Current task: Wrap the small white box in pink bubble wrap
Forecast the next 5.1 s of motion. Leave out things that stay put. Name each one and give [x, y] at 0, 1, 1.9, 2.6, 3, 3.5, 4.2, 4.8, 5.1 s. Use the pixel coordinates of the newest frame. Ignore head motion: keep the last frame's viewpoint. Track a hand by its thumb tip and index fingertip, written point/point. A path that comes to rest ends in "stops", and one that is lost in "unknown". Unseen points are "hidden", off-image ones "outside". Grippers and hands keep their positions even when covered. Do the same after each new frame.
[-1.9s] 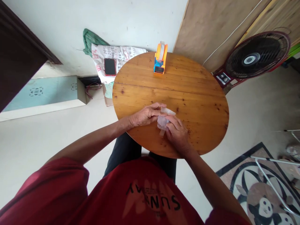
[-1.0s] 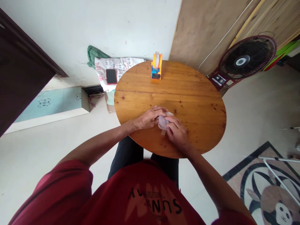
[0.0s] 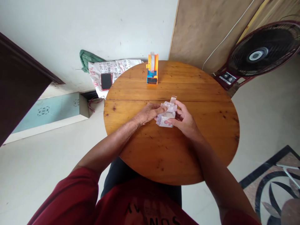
left hand: [169, 110]/[167, 114] [165, 107]/[164, 113] [163, 113]/[159, 111] [164, 115]/[162, 117] [165, 113]/[163, 115] [167, 112]/[160, 111] [165, 111]/[159, 111] [162, 110]/[156, 110] [161, 110]/[156, 110]
right hand: [167, 120]/[173, 100] [165, 123]/[166, 113] [163, 123]/[167, 114] [164, 125]/[162, 114] [163, 124]/[162, 115] [162, 125]/[161, 115] [161, 125]/[161, 116] [162, 123]/[162, 116] [163, 122]/[165, 116]

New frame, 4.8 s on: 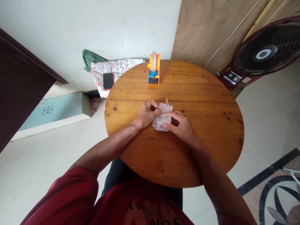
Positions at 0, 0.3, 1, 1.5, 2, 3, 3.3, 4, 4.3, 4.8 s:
pink bubble wrap: [163, 118] [162, 118] [164, 118] [167, 115] [167, 119] [169, 123] [169, 123] [165, 121] [164, 121] [165, 115]
small white box: [163, 122] [163, 122] [164, 122] [167, 119] [167, 121] [169, 125] [169, 124] [166, 121] [165, 121] [167, 115]
left hand: [163, 111]/[156, 110] [162, 111]/[156, 111] [165, 112]/[159, 108] [172, 120]/[176, 113] [172, 122]/[175, 115] [174, 129]/[177, 120] [175, 125]/[175, 120] [172, 115]/[172, 115] [169, 111]/[171, 113] [165, 107]/[170, 107]
right hand: [163, 124]/[163, 116] [164, 123]/[166, 117] [164, 122]/[167, 109] [169, 119]/[174, 106] [178, 117]/[182, 103] [182, 113]/[178, 115] [178, 115]/[174, 119] [174, 118]/[168, 117] [171, 121]/[165, 116] [175, 127]/[185, 104]

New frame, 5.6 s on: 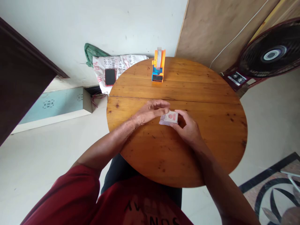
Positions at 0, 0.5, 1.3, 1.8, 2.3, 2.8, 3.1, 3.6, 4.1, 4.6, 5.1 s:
left hand: [171, 112]/[170, 107] [172, 123]/[174, 115] [171, 123]/[174, 110] [172, 123]/[173, 116] [172, 124]/[173, 115] [169, 127]/[174, 109] [168, 126]/[175, 110] [168, 124]/[172, 115] [168, 124]/[172, 115] [168, 124]/[172, 115] [168, 127]/[174, 112]
right hand: [172, 123]/[174, 111] [172, 123]/[173, 113] [172, 123]/[174, 110] [173, 123]/[171, 115] [173, 124]/[170, 118] [171, 129]/[180, 104] [170, 128]/[175, 106] [170, 125]/[172, 110] [170, 126]/[171, 115] [172, 126]/[172, 117] [181, 119]/[179, 118]

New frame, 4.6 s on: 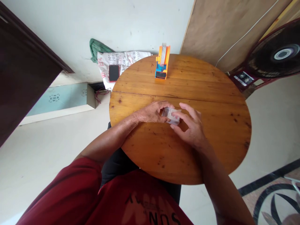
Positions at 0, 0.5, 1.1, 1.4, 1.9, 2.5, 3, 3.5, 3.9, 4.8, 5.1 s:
left hand: [169, 121]/[174, 112] [169, 124]/[176, 109] [169, 122]/[177, 106] [169, 121]/[175, 114] [168, 121]/[175, 115] [168, 124]/[177, 107] [168, 122]/[175, 112] [169, 122]/[176, 111] [170, 123]/[177, 111] [170, 122]/[177, 115] [171, 122]/[176, 116]
right hand: [173, 123]/[174, 114] [182, 117]/[180, 115] [178, 116]/[177, 114] [177, 117]/[175, 114] [178, 118]/[175, 113] [178, 118]/[177, 116] [176, 116]/[175, 117] [178, 114]/[176, 116] stops

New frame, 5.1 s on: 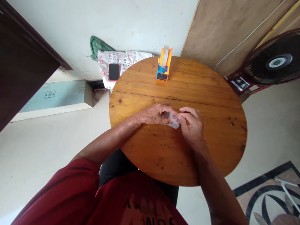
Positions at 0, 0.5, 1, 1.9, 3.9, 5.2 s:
left hand: [172, 124]/[177, 118] [170, 125]/[179, 110] [168, 124]/[179, 107] [166, 128]/[169, 119] [168, 123]/[172, 113] [168, 125]/[180, 107]
right hand: [180, 115]/[176, 118] [180, 123]/[183, 108] [173, 125]/[176, 109] [174, 128]/[176, 108] [177, 126]/[180, 113] [177, 117]/[175, 120]

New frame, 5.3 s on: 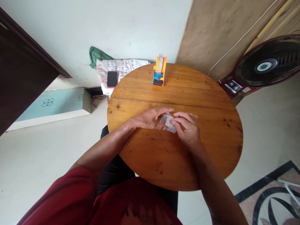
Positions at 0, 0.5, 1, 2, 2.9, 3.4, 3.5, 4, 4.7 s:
pink bubble wrap: [168, 122] [169, 122] [169, 123] [174, 123] [174, 124] [171, 122] [171, 122] [168, 123] [172, 120]
small white box: [170, 123] [170, 123] [171, 124] [172, 127] [165, 139] stops
left hand: [166, 129]/[175, 111] [166, 129]/[174, 111] [169, 130]/[173, 111] [169, 135]/[176, 106] [173, 130]/[182, 109] [172, 119]/[172, 117] [173, 119]/[171, 117] [176, 116]/[171, 117] [170, 107]/[168, 112]
right hand: [174, 120]/[171, 123] [174, 119]/[172, 121] [174, 120]/[172, 121] [189, 115]/[185, 115] [193, 101]/[191, 104] [187, 94]/[185, 96] [184, 93]/[183, 96] [178, 105]/[183, 107] [189, 106]/[190, 111]

